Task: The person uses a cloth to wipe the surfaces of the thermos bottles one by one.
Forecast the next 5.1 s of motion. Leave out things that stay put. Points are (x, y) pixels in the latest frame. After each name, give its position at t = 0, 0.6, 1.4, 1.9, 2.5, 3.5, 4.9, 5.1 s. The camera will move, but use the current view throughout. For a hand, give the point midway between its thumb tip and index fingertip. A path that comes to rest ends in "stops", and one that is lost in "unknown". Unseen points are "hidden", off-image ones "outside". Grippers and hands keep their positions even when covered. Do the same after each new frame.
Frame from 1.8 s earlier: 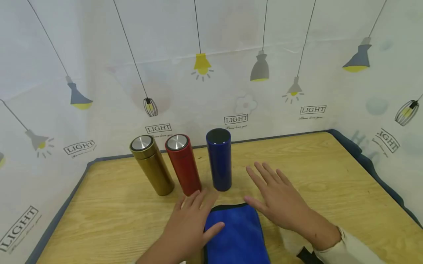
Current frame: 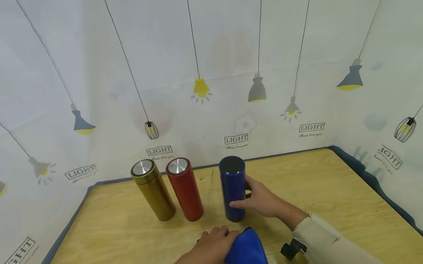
blue thermos bottle: (233, 189) (250, 195) (249, 194) (248, 197) (249, 199) (239, 214) stops
blue cloth with black trim: (245, 251) (236, 252) (220, 252) (216, 249) (200, 203) (216, 196) (215, 204) (216, 208)
left hand: (240, 246) (229, 253) (216, 231) (212, 232) (198, 190) (213, 206) (217, 207) (220, 208)
right hand: (231, 183) (246, 192) (246, 193) (245, 195) (245, 198) (234, 215) stops

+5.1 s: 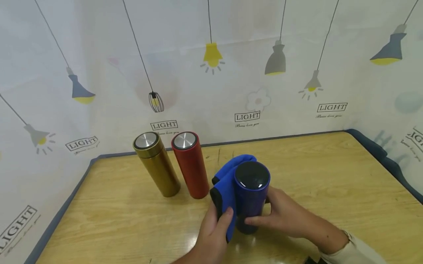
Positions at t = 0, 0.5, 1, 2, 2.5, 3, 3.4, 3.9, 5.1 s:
blue thermos bottle: (251, 198) (251, 197) (250, 198) (245, 202) (245, 202) (244, 202) stops
blue cloth with black trim: (226, 191) (226, 198) (225, 190) (220, 190) (219, 188) (217, 188) (215, 187) (219, 193) (220, 192)
left hand: (230, 191) (229, 192) (226, 195) (221, 190) (219, 190) (216, 191) (212, 191) (219, 196) (216, 194)
right hand: (243, 197) (242, 199) (242, 198) (244, 205) (244, 207) (249, 179) (246, 184) (242, 188) (244, 190)

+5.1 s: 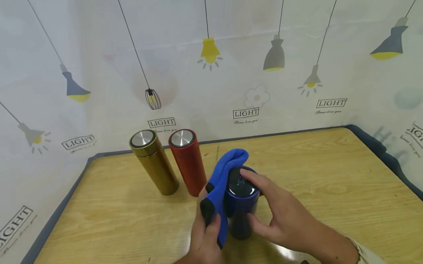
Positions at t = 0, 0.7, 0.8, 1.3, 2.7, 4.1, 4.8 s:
blue thermos bottle: (241, 204) (239, 196) (237, 196) (236, 198) stops
blue cloth with black trim: (218, 191) (215, 189) (210, 187) (214, 189) (214, 189) (213, 191) (211, 191)
left hand: (215, 192) (212, 187) (207, 187) (215, 190) (213, 188) (225, 192) (223, 195)

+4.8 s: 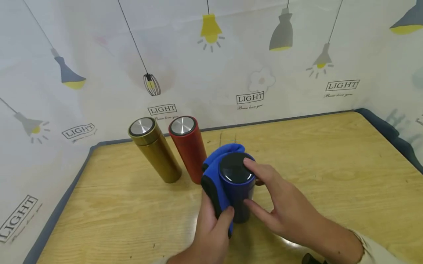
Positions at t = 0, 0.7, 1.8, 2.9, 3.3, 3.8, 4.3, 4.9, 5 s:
blue cloth with black trim: (214, 182) (215, 179) (216, 178) (215, 181) (214, 179) (215, 189) (210, 187) (210, 190) (211, 191)
left hand: (226, 186) (218, 185) (214, 178) (215, 185) (218, 187) (228, 190) (215, 187) (220, 193) (222, 194)

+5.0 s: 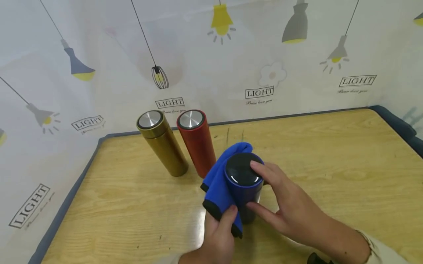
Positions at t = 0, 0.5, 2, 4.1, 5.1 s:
blue thermos bottle: (245, 189) (245, 189) (252, 190) hidden (250, 212)
blue cloth with black trim: (219, 187) (221, 187) (234, 159) (240, 172) (238, 166)
left hand: (230, 190) (240, 193) (222, 162) (256, 191) (249, 179)

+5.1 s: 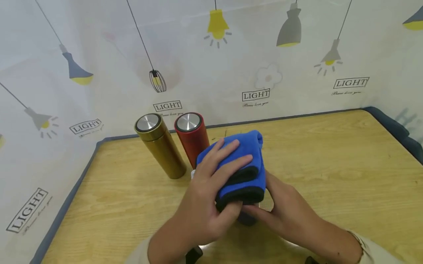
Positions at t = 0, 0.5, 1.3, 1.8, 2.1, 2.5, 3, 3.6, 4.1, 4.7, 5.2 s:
blue thermos bottle: (247, 213) (247, 217) (248, 219) (247, 217) (246, 215) (246, 220) (252, 191) (266, 184) (277, 178) (286, 172) (283, 174)
blue cloth with black trim: (235, 167) (237, 169) (237, 170) (236, 169) (239, 168) (243, 172) (231, 161) (229, 184) (232, 185) (234, 187) (234, 189)
left hand: (245, 180) (246, 184) (246, 181) (242, 176) (241, 176) (241, 179) (232, 167) (231, 177) (234, 180) (233, 182) (234, 184)
right hand: (244, 185) (245, 186) (246, 184) (245, 183) (245, 182) (246, 184) (249, 182) (263, 177) (275, 171) (285, 171) (280, 174)

